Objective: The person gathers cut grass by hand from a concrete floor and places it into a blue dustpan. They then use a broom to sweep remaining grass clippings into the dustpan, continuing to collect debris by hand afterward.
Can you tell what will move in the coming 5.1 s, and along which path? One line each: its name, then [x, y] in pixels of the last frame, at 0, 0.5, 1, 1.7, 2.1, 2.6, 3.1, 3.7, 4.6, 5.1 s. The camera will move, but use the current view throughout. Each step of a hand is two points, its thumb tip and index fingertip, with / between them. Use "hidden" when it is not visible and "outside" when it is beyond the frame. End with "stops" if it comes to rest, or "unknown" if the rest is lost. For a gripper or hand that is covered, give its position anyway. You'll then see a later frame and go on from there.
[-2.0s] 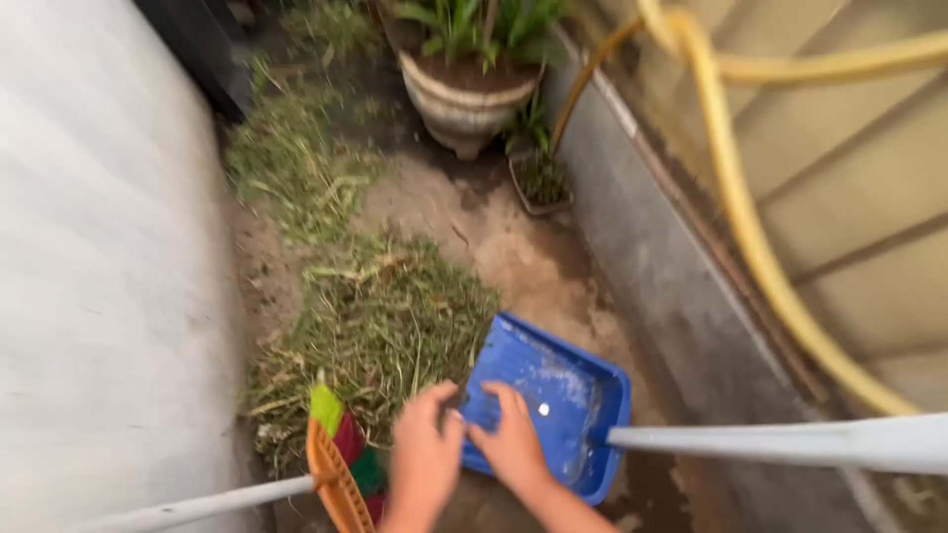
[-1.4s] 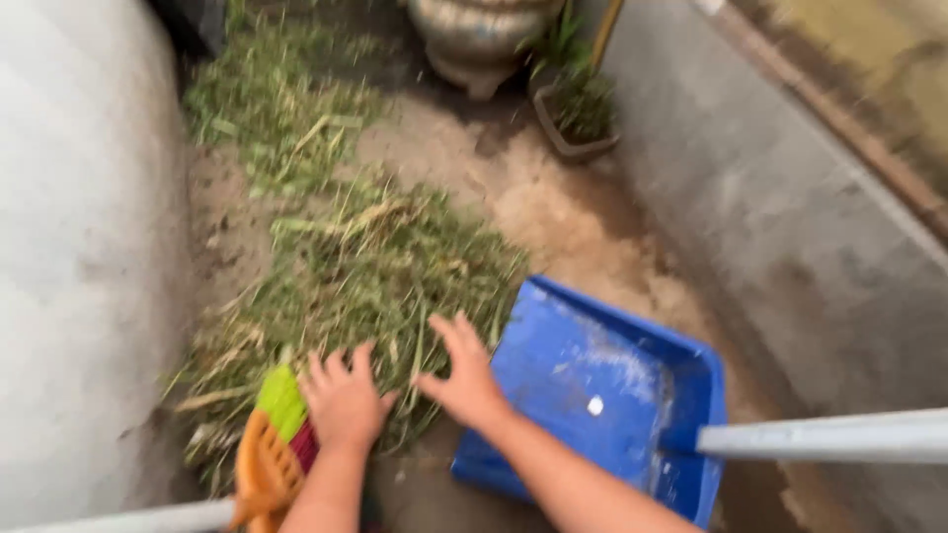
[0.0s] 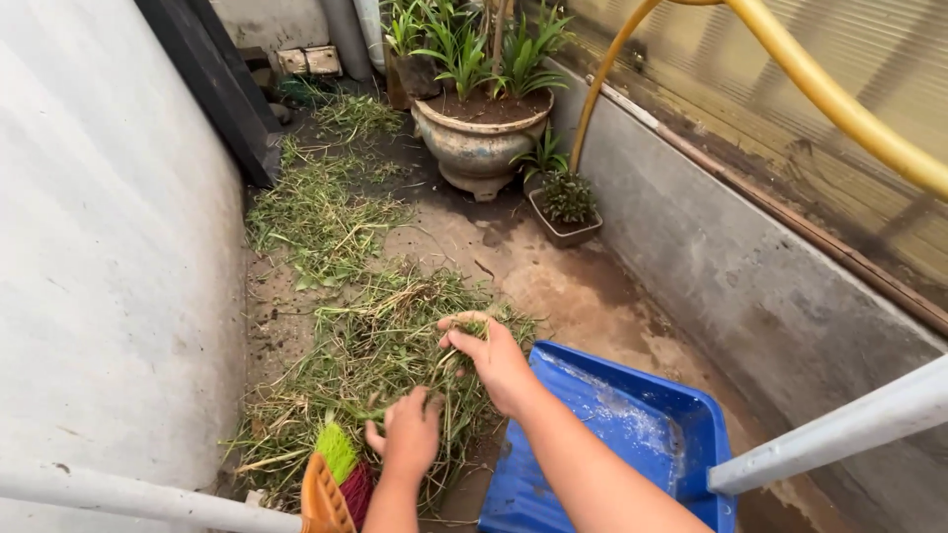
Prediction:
small tuft of green grass: [465, 338] [494, 325] [460, 390] [609, 437] [624, 428] stops
grass bunch with brown roots: hidden hidden hidden hidden hidden hidden hidden [411, 369] [443, 366] [434, 358]
left hand: [440, 404]/[442, 398] [403, 385]/[406, 385] [434, 358]/[425, 361] [521, 431]/[500, 396] [411, 440]/[428, 429] [411, 382]/[408, 373] [379, 497]/[336, 463] [412, 409]/[396, 384] [452, 404]/[427, 348] [416, 397]/[410, 368]
right hand: [449, 334]/[442, 327] [484, 309]/[482, 317] [441, 396]/[448, 389] [591, 410]/[618, 408] [514, 371]/[529, 345] [435, 435]/[409, 380] [460, 414]/[449, 418] [426, 347]/[420, 348] [443, 337]/[437, 351] [445, 323]/[438, 330]

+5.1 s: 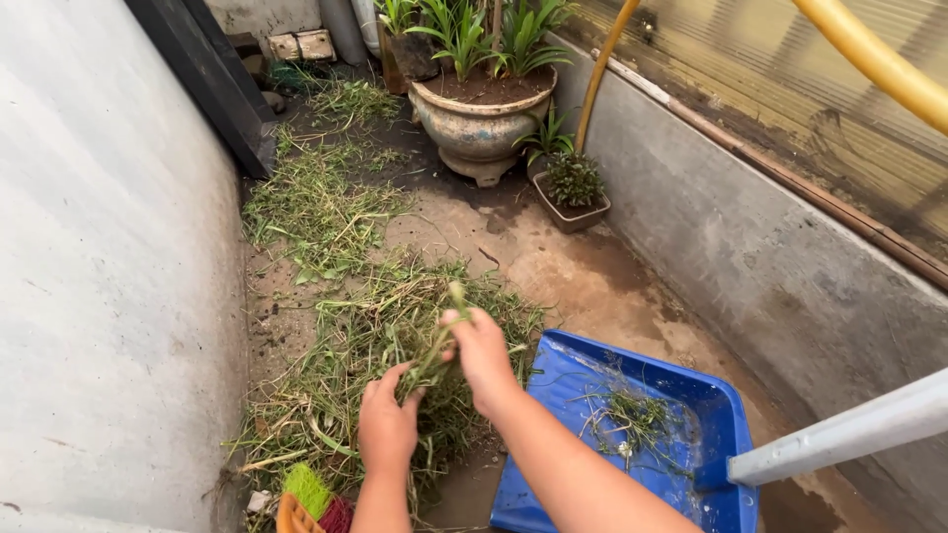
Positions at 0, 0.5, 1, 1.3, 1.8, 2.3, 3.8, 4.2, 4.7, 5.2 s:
grass bunch with brown roots: [436, 352] [426, 363] [438, 358] [425, 345] [440, 334] [456, 320] [601, 416] stops
bunch of long pale grass stalks: hidden hidden hidden hidden hidden hidden hidden hidden [443, 407] [447, 369]
left hand: [418, 393]/[411, 364] [415, 360]/[407, 349] [400, 381]/[405, 388] [406, 343]/[430, 344] [435, 367]/[445, 346] [421, 409]/[417, 419] [440, 436]/[403, 401] [369, 395]/[355, 369] [423, 356]/[409, 350] [431, 407]/[424, 408]
right hand: [446, 317]/[439, 324] [446, 348]/[445, 348] [427, 365]/[461, 333] [431, 408]/[419, 355] [431, 346]/[441, 340] [441, 330]/[461, 327] [573, 371]/[591, 359] [437, 382]/[445, 370] [434, 407]/[439, 375] [453, 351]/[435, 335]

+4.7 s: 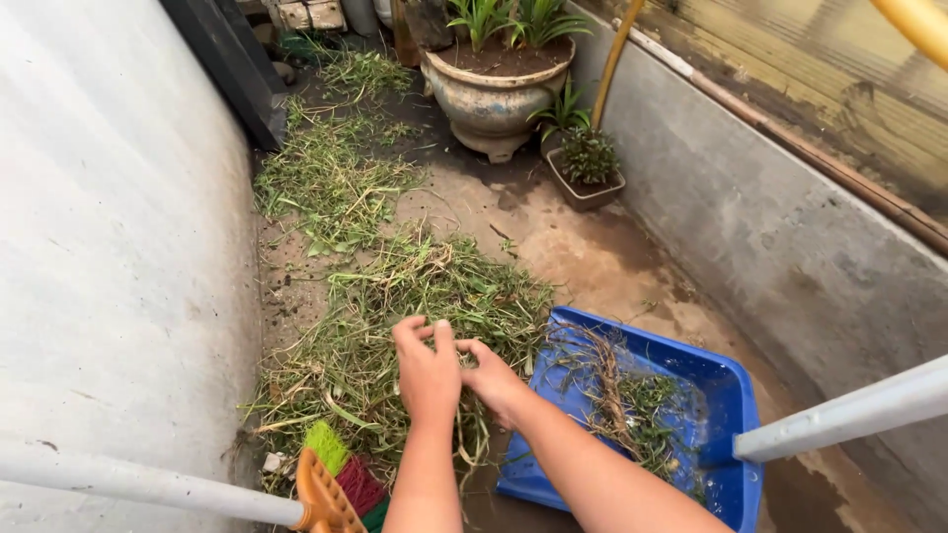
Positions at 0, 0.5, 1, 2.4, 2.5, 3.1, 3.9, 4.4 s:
bunch of long pale grass stalks: [461, 370] [467, 331] [539, 290] [633, 403] [631, 412] [648, 401] stops
left hand: [441, 321]/[427, 316] [445, 373]/[438, 375] [461, 350]/[462, 332] [616, 408]/[594, 392] [613, 427]/[592, 413] [446, 420]/[408, 377] [509, 309]/[484, 304] [440, 394]/[431, 385]
right hand: [449, 373]/[454, 343] [470, 318]/[453, 302] [549, 267]/[550, 245] [627, 387]/[632, 381] [631, 405]/[644, 395] [543, 363]/[548, 335] [502, 325]/[487, 321] [515, 305]/[505, 286]

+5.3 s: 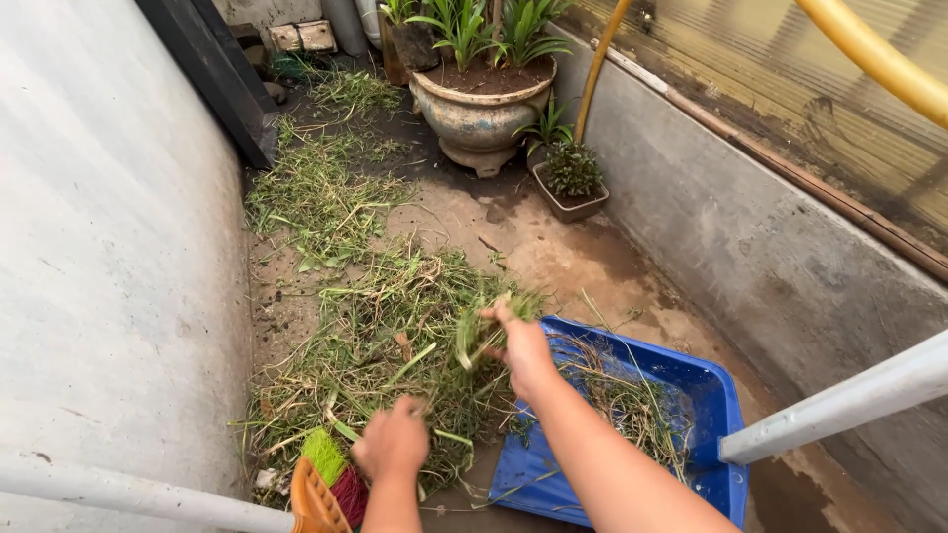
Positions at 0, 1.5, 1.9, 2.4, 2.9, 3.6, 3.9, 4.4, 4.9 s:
handful of leafy green grass: [489, 329] [447, 318] [459, 386] [444, 393] [479, 393] [530, 369] [488, 415] [499, 395] [609, 391]
left hand: [409, 420]/[422, 404] [400, 435]/[413, 415] [412, 410]/[409, 400] [404, 426]/[417, 420] [409, 413]/[421, 408] [437, 398]/[426, 400] [411, 418]/[426, 424] [415, 421]/[427, 428] [471, 409]/[461, 402]
right hand: [498, 303]/[480, 319] [448, 332]/[459, 338] [439, 391]/[474, 412] [447, 412]/[473, 398] [472, 411]/[504, 399] [504, 369]/[530, 355] [470, 426]/[497, 443] [473, 404]/[478, 417] [592, 394]/[606, 387]

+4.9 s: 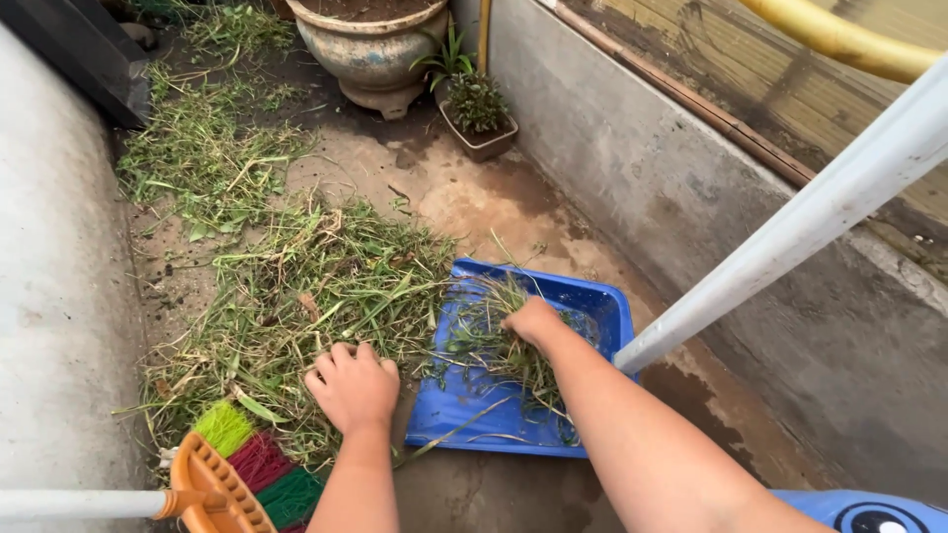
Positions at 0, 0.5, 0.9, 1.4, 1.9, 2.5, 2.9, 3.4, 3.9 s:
grass bunch with thick green stem: hidden hidden hidden [325, 360] [299, 342] [372, 294] [343, 319] [343, 334] [355, 276]
left hand: [377, 364]/[366, 358] [337, 383]/[334, 367] [341, 359]/[321, 353] [300, 353]/[331, 361] [262, 388]/[259, 395] [261, 396]/[229, 413] [334, 336]/[311, 333] [337, 338]/[330, 342] [327, 333]/[325, 343]
right hand: [499, 333]/[516, 324] [520, 284]/[555, 240] [354, 338]/[370, 310] [326, 354]/[328, 358] [316, 317]/[322, 323] [372, 266]/[373, 272] [342, 352]/[344, 300] [353, 351]/[354, 338] [362, 266]/[390, 251]

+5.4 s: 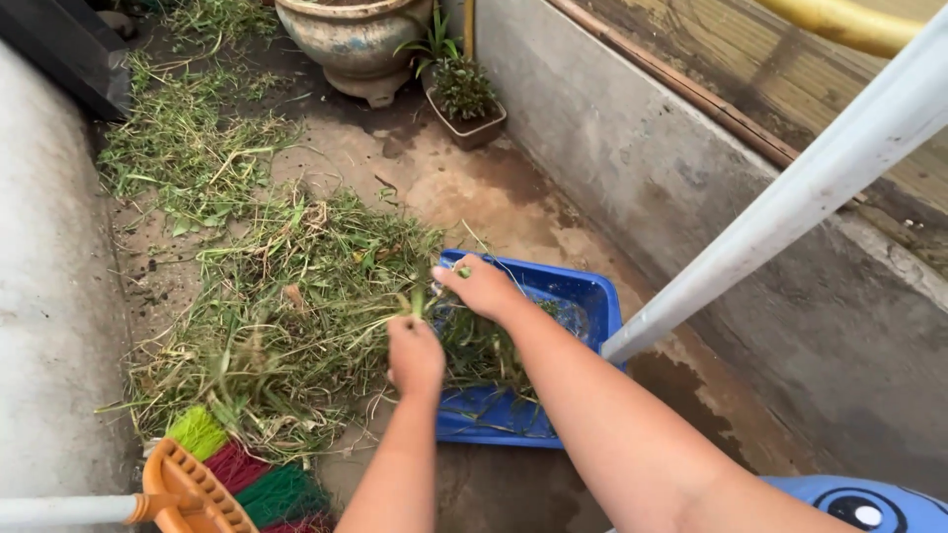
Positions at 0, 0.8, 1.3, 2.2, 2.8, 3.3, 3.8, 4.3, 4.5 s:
grass bunch with thick green stem: [452, 303] [490, 317] [490, 327] stops
grass clump with brown leaf: hidden hidden hidden hidden [312, 302] [358, 248] [318, 340] [337, 268] [323, 337]
left hand: [421, 321]/[417, 321] [365, 335]/[325, 337] [473, 385]/[464, 348] [321, 395]/[270, 345] [308, 304]/[293, 307] [278, 406]/[253, 386] [317, 341]/[305, 324] [323, 381]/[327, 368] [306, 340]/[303, 331]
right hand: [432, 271]/[451, 272] [495, 279]/[500, 280] [488, 314]/[521, 278] [337, 327]/[346, 293] [328, 311]/[317, 302] [364, 243]/[356, 235] [338, 346]/[333, 347] [333, 294]/[332, 263] [327, 379]/[330, 325]

